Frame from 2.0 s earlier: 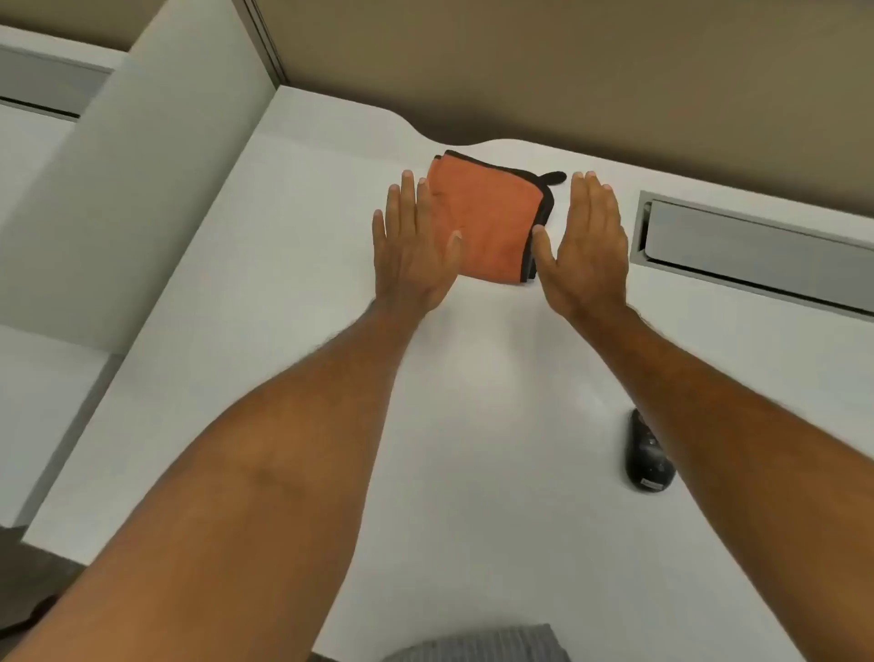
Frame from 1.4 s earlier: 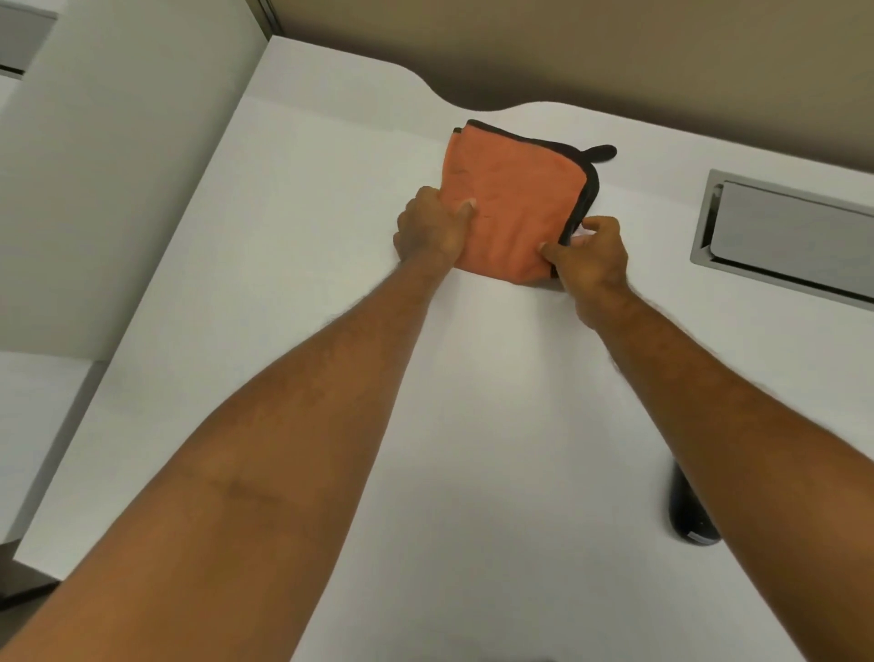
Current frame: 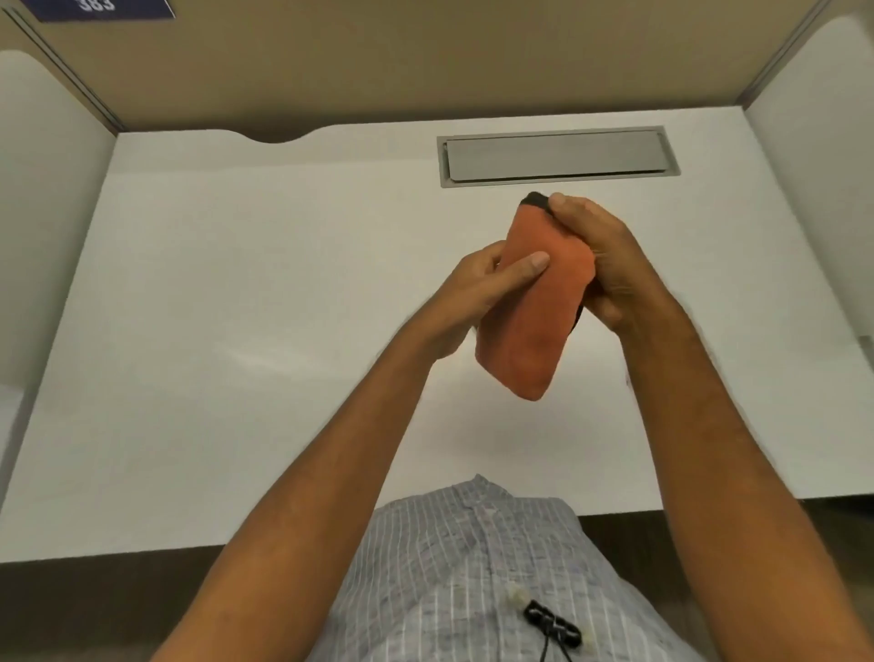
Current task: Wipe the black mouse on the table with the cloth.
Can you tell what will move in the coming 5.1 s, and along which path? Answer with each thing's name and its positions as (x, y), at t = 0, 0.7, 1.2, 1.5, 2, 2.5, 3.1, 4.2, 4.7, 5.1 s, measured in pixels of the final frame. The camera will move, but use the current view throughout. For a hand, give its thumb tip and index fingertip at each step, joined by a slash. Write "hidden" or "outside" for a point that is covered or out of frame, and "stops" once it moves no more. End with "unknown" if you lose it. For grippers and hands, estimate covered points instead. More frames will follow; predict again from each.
orange cloth with black trim: (535, 300) (546, 329) (538, 290) (518, 272) (513, 302) (540, 324) (525, 300) (525, 316) (528, 318) (522, 305)
left hand: (543, 255)/(536, 250) (539, 311)/(519, 303) (500, 324)/(462, 273) (503, 335)/(466, 278) (502, 330)/(470, 280) (493, 329)/(465, 280) (501, 331)/(468, 278) (499, 332)/(468, 281) stops
right hand: (556, 198)/(541, 205) (548, 296)/(547, 286) (526, 271)/(532, 264) (522, 284)/(516, 255) (516, 321)/(501, 273) (496, 340)/(493, 299) (501, 310)/(497, 269) (498, 331)/(507, 291) (495, 318)/(508, 286) (488, 289)/(491, 263)

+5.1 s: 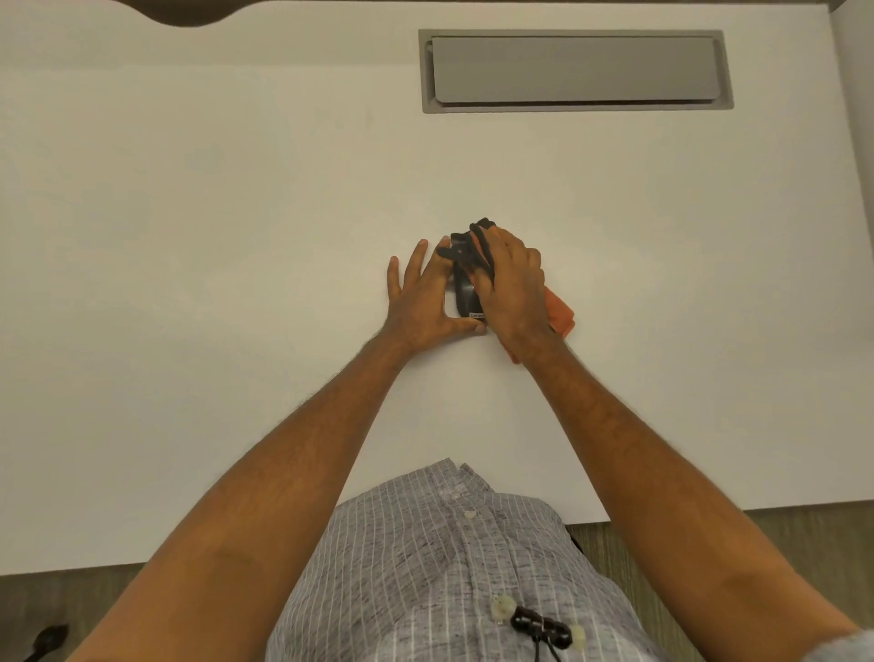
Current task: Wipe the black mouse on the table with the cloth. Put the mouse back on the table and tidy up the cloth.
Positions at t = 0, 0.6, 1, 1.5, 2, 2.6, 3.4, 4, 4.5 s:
orange cloth with black trim: (519, 289) (533, 340) (519, 299) (528, 327) (547, 361) (528, 358) (433, 356) (416, 317) (438, 315)
left hand: (493, 322)/(462, 249) (486, 327)/(453, 250) (491, 324)/(459, 249) (486, 322)/(452, 249) (484, 324)/(453, 249) (474, 315)/(437, 243) (418, 314)/(434, 312) (416, 281)/(400, 257) (453, 281)/(440, 249)
right hand: (479, 264)/(484, 229) (499, 352)/(499, 305) (489, 277)/(483, 241) (502, 343)/(498, 293) (517, 363)/(500, 330) (554, 313)/(537, 308) (461, 318)/(453, 331) (489, 308)/(496, 255) (488, 309)/(494, 259)

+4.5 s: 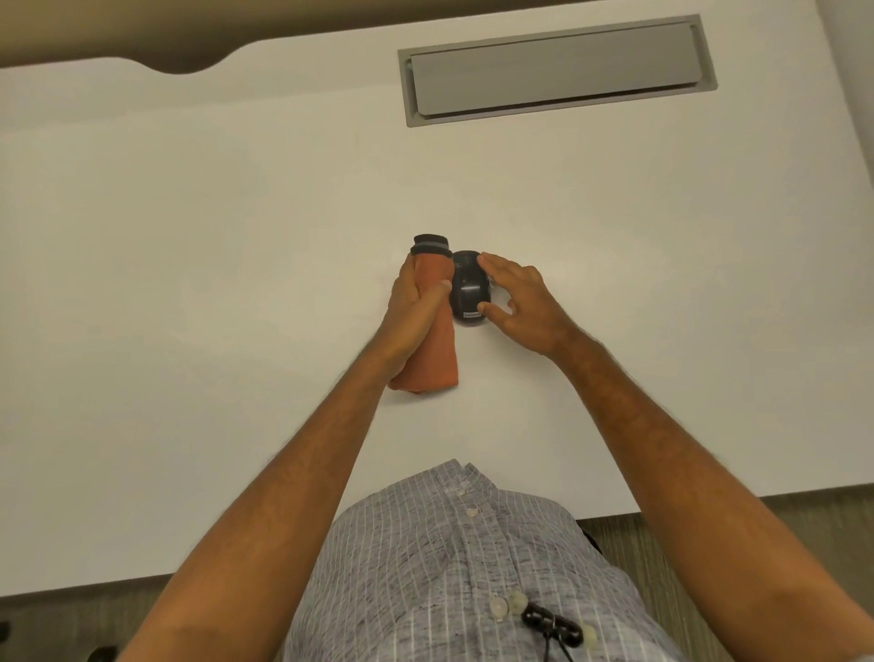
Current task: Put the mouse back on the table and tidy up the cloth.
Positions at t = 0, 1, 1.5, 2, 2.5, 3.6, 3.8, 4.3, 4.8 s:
orange cloth with black trim: (432, 317) (455, 287) (458, 303) (455, 291) (461, 343) (459, 353) (458, 364) (449, 361) (460, 298)
left hand: (442, 282)/(429, 254) (469, 285)/(454, 249) (476, 296)/(458, 261) (474, 284)/(453, 251) (488, 338)/(459, 298) (488, 348)/(458, 311) (486, 367)/(463, 325) (433, 335)/(416, 300) (460, 275)/(450, 248)

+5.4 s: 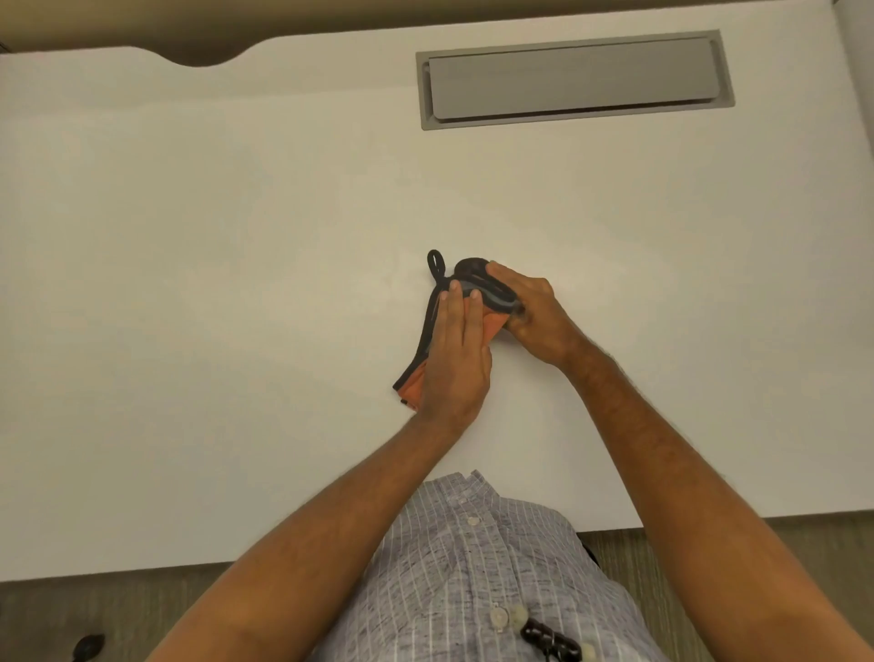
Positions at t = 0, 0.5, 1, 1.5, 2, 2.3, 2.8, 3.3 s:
orange cloth with black trim: (457, 334) (444, 366) (422, 345) (421, 300) (418, 298) (386, 266) (317, 167) (283, 73)
left hand: (475, 336)/(466, 296) (466, 362)/(469, 324) (406, 303)/(438, 312) (407, 272)/(434, 276) (370, 252)/(408, 259) (339, 251)/(338, 245) (252, 143)/(258, 142) (215, 46)/(205, 39)
right hand: (485, 307)/(486, 266) (493, 317)/(493, 268) (487, 315)/(486, 262) (463, 272)/(453, 266) (424, 263)/(427, 249) (423, 215)/(424, 209) (364, 130)/(367, 118) (329, 53)/(337, 12)

